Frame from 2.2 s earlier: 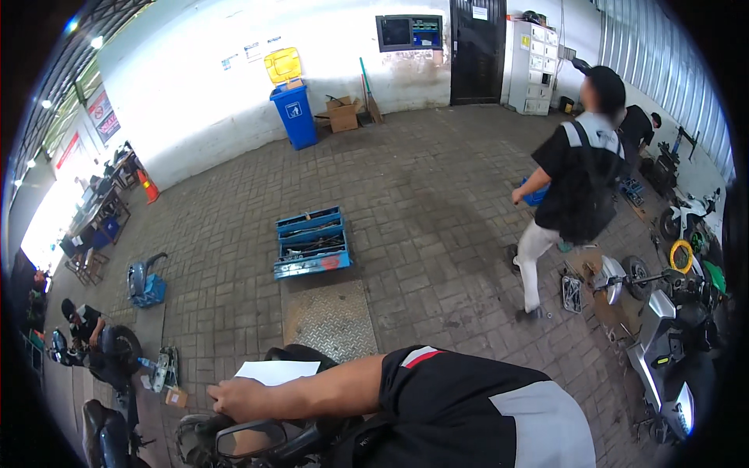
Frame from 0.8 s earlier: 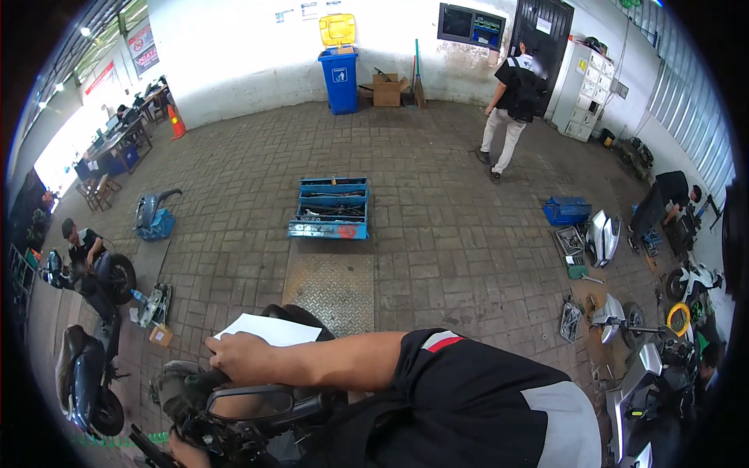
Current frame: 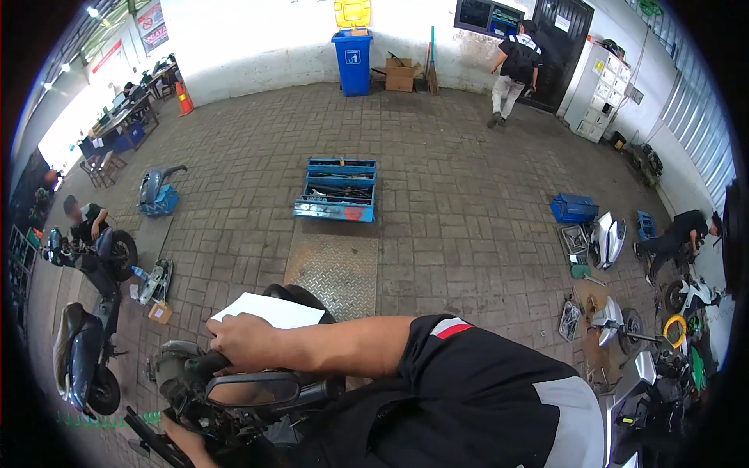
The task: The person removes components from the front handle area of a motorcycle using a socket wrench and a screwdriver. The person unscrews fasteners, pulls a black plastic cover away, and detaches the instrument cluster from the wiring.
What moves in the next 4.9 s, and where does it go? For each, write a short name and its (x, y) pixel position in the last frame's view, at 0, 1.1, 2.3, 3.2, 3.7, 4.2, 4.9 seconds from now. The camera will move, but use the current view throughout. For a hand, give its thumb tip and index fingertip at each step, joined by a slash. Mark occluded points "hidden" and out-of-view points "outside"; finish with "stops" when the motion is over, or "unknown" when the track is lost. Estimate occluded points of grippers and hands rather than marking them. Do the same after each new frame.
ratchet socket wrench with dark green handle: (208, 363) (211, 363) (231, 347) (238, 342) stops
left hand: (183, 411)/(166, 407) (182, 412)/(172, 407) (182, 406)/(177, 405) stops
right hand: (227, 352)/(226, 351) (231, 356)/(228, 353) (238, 371)/(242, 346) (242, 369)/(234, 347) (244, 373)/(235, 349) (241, 373)/(241, 348) (242, 372)/(234, 350)

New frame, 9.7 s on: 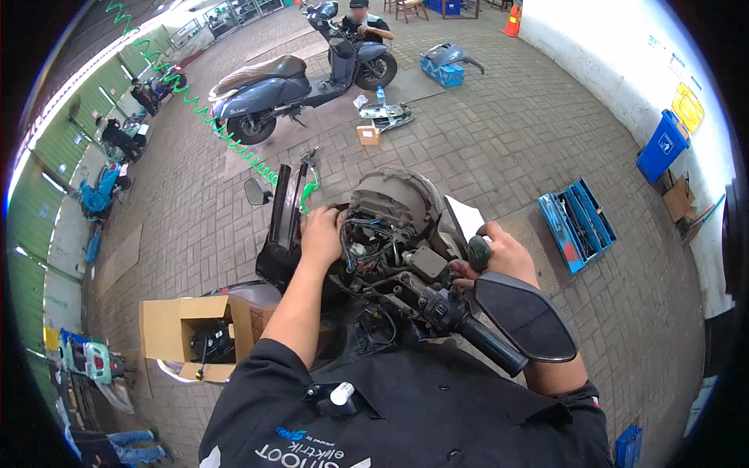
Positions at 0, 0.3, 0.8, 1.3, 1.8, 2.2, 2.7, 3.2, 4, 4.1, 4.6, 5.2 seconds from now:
ratchet socket wrench with dark green handle: (477, 253) (480, 252) (477, 251) (478, 251) (478, 251) (470, 256) (521, 248) (554, 338) (348, 357) (343, 354) (349, 362) (351, 352)
left hand: (348, 216)/(339, 212) (347, 216)/(340, 213) (348, 217)/(338, 211) (348, 216)/(340, 215) (343, 215)/(333, 219) (330, 213)/(325, 211) (318, 305)/(330, 293) (358, 375)/(361, 366) (363, 355)/(360, 357) (363, 349)/(361, 351) (371, 347)/(364, 344) (385, 363)/(374, 358)
right hand: (457, 272)/(471, 251) (457, 271)/(471, 250) (459, 268)/(473, 251) (458, 269)/(474, 251) (457, 271)/(472, 252) (457, 273)/(470, 250) (523, 234)/(530, 230) (557, 322)/(565, 321) (395, 378)/(386, 375) (388, 369)/(382, 368) (380, 351)/(372, 347) (385, 343)/(389, 335)

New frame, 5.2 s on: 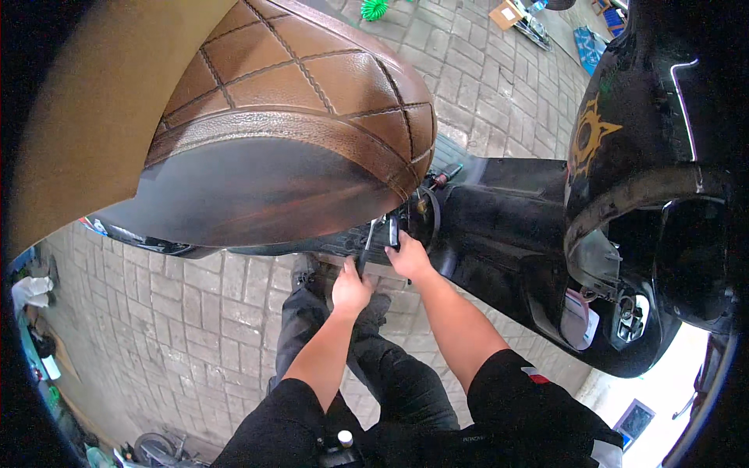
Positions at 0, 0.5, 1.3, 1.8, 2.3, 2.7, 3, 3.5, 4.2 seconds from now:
ratchet socket wrench with dark green handle: (365, 253) (371, 234) (359, 245) (359, 245) (359, 245) (359, 245) hidden hidden hidden
long screwdriver with black, green and red handle: (441, 180) (441, 180) (441, 180) (451, 179) (446, 182) hidden hidden hidden (487, 257)
black plastic trim ring: (415, 219) (434, 208) (445, 261) (446, 275) (444, 277) (442, 276) (431, 280) (429, 248) (416, 236)
left hand: (367, 274)/(351, 256) (370, 260)/(375, 238) (384, 230)/(381, 220) (414, 228)/(404, 222) (417, 221)/(413, 218) (427, 213)/(420, 212) (417, 220)/(412, 218) (422, 227)/(417, 227) (357, 293)/(361, 276)
right hand: (386, 247)/(396, 236) (406, 241)/(420, 225) (418, 302)/(423, 291) (419, 316)/(424, 305) (418, 318)/(422, 307) (418, 323)/(423, 312) (416, 323)/(421, 311) (403, 271)/(408, 255) (403, 260)/(412, 241)

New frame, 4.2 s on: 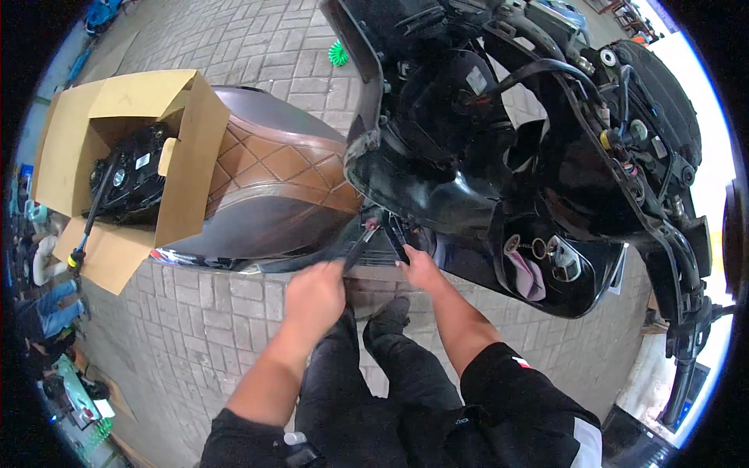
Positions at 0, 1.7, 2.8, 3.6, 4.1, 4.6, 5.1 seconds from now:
black plastic trim ring: (407, 240) (564, 311) hidden hidden hidden hidden hidden
left hand: (334, 278)/(336, 268) (617, 125)/(625, 100) (556, 69)/(554, 47) (558, 70)/(557, 46) (565, 69)/(569, 55) (564, 68)/(570, 52) (571, 67)/(575, 51)

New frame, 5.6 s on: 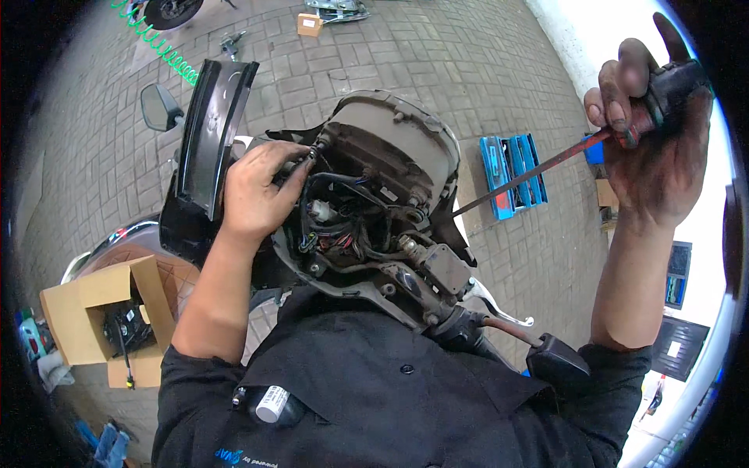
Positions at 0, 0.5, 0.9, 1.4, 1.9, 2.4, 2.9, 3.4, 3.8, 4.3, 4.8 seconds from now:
long screwdriver with black, green and red handle: (614, 131) (610, 116) (591, 101) (616, 142) (587, 113) (578, 89) (612, 125) (601, 105) (623, 132) (613, 118) (624, 163)
left hand: (303, 165)/(301, 149) (307, 164)/(302, 149) (306, 162)/(300, 148) (307, 156)/(304, 140) (495, 208)/(523, 184) (492, 209)/(484, 184) (490, 213)/(501, 187) (487, 211)/(497, 176) (494, 214)/(491, 179) (490, 214)/(485, 181) (419, 215)/(436, 209)

